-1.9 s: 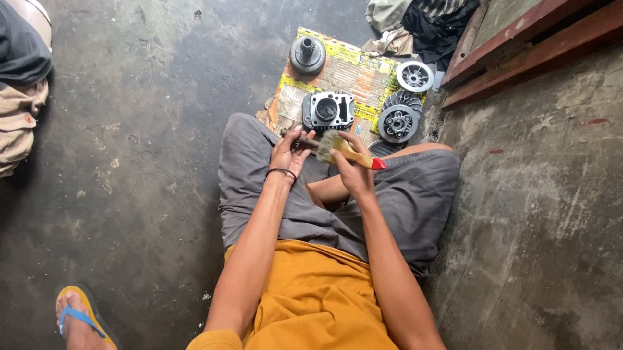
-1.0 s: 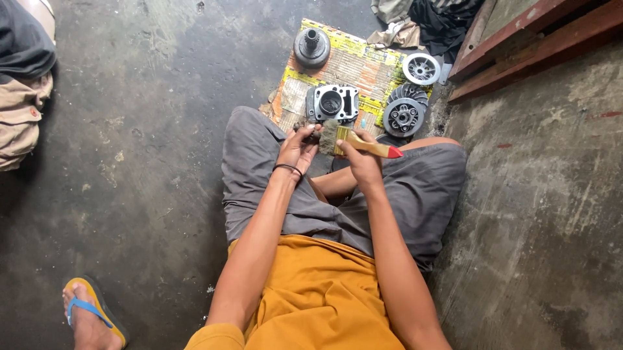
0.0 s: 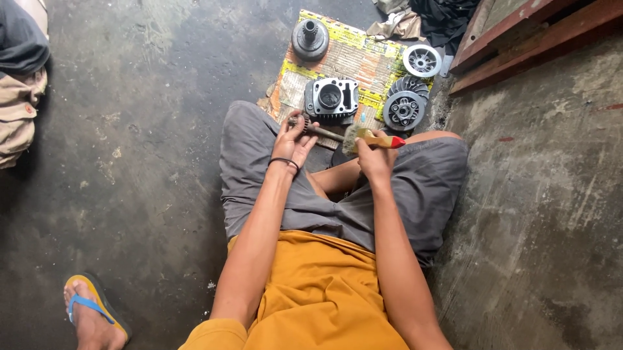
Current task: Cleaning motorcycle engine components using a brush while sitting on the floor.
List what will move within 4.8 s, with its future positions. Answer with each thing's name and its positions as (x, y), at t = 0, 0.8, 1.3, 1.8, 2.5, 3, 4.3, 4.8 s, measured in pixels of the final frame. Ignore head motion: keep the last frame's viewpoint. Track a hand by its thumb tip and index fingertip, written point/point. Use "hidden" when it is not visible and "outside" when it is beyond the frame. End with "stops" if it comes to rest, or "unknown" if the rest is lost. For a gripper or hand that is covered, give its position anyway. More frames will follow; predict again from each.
wooden paintbrush with red tip: (373, 141) (358, 138) (368, 137) (372, 139) (373, 137) (364, 134) (357, 135) (353, 137)
metal gear shaft: (321, 131) (315, 127) (319, 128) (322, 126) (318, 123) (312, 120) (311, 121) (311, 127)
left hand: (300, 114)/(297, 109) (290, 110)/(289, 112) (298, 112)/(296, 110) (301, 114)/(301, 110) (294, 108)/(295, 101) (282, 104)/(287, 100) (292, 105)/(289, 105) (300, 111)/(292, 114)
right hand: (362, 139)/(371, 131) (341, 136)/(351, 129) (351, 135)/(365, 131) (356, 135)/(372, 130) (356, 136)/(368, 129) (344, 130)/(362, 126) (336, 130)/(346, 123) (332, 132)/(337, 124)

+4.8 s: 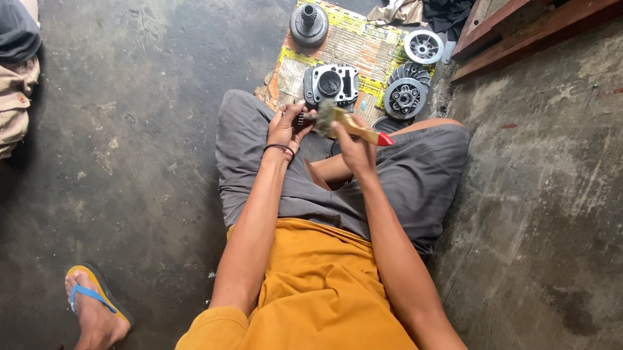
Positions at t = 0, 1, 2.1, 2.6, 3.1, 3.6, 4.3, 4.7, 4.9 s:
wooden paintbrush with red tip: (353, 128) (372, 122) (355, 125) (345, 127) (350, 126) (368, 123) (373, 119) (368, 123) (376, 120)
metal gear shaft: (311, 119) (318, 121) (314, 121) (308, 123) (310, 122) (323, 118) (324, 120) (323, 121) (330, 120)
left hand: (299, 102)/(291, 106) (293, 93)/(299, 108) (313, 105)/(302, 111) (313, 111)/(303, 111) (311, 109)/(304, 111) (315, 111)/(306, 112) (312, 112)/(306, 112) (315, 110)/(305, 113) (321, 115)/(308, 114)
right hand: (332, 123)/(337, 116) (350, 121)/(365, 118) (331, 120)/(341, 115) (327, 126)/(331, 119) (328, 122)/(332, 116) (347, 117)/(359, 112) (356, 114)/(371, 93) (344, 116)/(353, 100) (363, 115)/(373, 100)

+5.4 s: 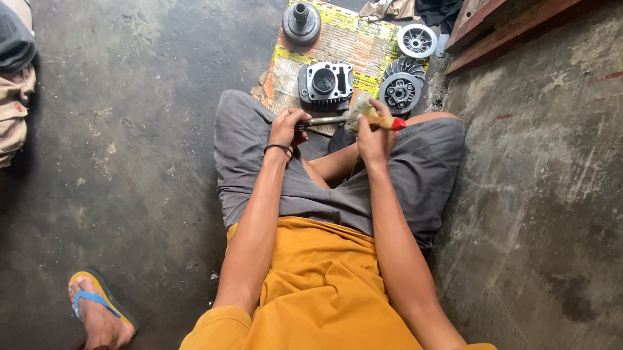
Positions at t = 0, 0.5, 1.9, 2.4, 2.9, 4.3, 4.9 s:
wooden paintbrush with red tip: (375, 120) (363, 119) (359, 117) (360, 112) (366, 114) (394, 107) (391, 110)
metal gear shaft: (320, 121) (314, 122) (319, 121) (321, 121) (321, 119) (305, 105) (315, 107)
left hand: (308, 116)/(304, 114) (302, 108)/(300, 114) (309, 112)/(300, 116) (311, 115)/(299, 116) (311, 115)/(296, 113) (291, 105)/(279, 103) (304, 104)/(290, 105)
right hand: (357, 115)/(369, 98) (339, 125)/(347, 99) (334, 121)/(344, 113) (341, 120)/(350, 118) (344, 116)/(352, 112) (382, 109)/(387, 108) (377, 110)/(386, 111)

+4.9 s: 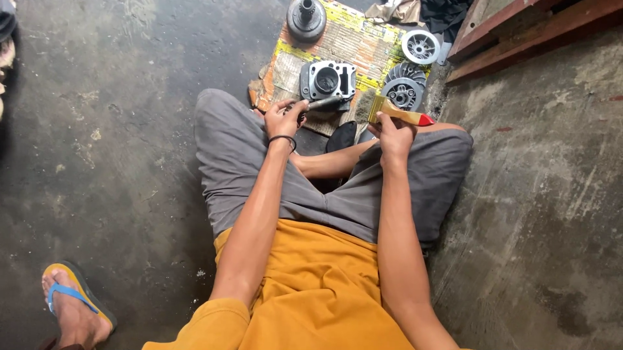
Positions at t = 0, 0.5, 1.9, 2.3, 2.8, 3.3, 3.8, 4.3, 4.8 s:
wooden paintbrush with red tip: (393, 112) (390, 114) (362, 102) (347, 106) (350, 101) (352, 98) (383, 94) (373, 98) (354, 109)
metal gear shaft: (317, 104) (318, 102) (317, 106) (318, 105) (313, 111) (310, 110) (319, 103) (316, 103) (313, 119)
left hand: (307, 100)/(292, 101) (314, 101)/(297, 100) (319, 118)/(302, 101) (318, 117)/(302, 106) (317, 122)/(302, 100) (313, 113)/(300, 99) (314, 109)/(302, 99) (308, 109)/(300, 98) (311, 109)/(310, 100)
right hand: (380, 112)/(388, 113) (377, 113)/(385, 114) (358, 106)/(366, 97) (339, 113)/(340, 98) (344, 109)/(345, 92) (344, 102)/(351, 87) (372, 96)/(382, 83) (363, 99)/(371, 95) (338, 115)/(344, 95)

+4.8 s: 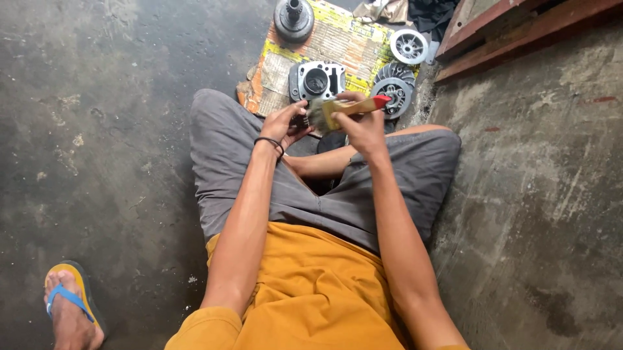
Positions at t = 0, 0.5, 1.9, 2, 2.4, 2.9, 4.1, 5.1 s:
wooden paintbrush with red tip: (348, 109) (349, 118) (362, 112) (354, 115) (360, 115) (363, 115) (361, 122) (350, 124)
metal gear shaft: (307, 119) (311, 119) (317, 117) (313, 119) (316, 120) (317, 119) (317, 141) (317, 134)
left hand: (304, 109)/(304, 99) (305, 113)/(304, 103) (308, 131)/(306, 110) (307, 131)/(305, 108) (308, 134)/(303, 114) (310, 128)/(310, 116) (312, 133)/(310, 121) (314, 116)/(309, 114)
right hand: (332, 114)/(337, 94) (330, 122)/(332, 103) (349, 111)/(353, 94) (336, 115)/(339, 99) (348, 118)/(353, 100) (347, 114)/(353, 96) (352, 128)/(356, 124) (339, 129)/(337, 113)

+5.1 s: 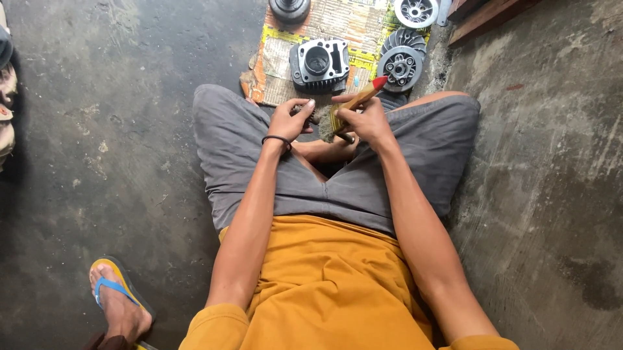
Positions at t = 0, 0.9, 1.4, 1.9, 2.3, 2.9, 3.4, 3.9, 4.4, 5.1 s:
wooden paintbrush with red tip: (351, 106) (367, 110) (367, 108) (364, 108) (356, 105) (357, 104) (363, 107) (364, 110) (364, 113) (359, 113)
left hand: (314, 104)/(310, 102) (304, 103)/(310, 98) (313, 112)/(308, 100) (316, 108)/(305, 101) (315, 111)/(312, 98) (318, 110)/(311, 102) (317, 108)/(308, 99) (318, 119)/(313, 100) (311, 116)/(308, 103) (315, 121)/(315, 103)
right hand: (340, 113)/(336, 97) (357, 118)/(356, 108) (355, 115)/(353, 105) (351, 114)/(351, 103) (341, 111)/(339, 94) (340, 110)/(339, 95) (350, 115)/(348, 103) (350, 117)/(349, 108) stops

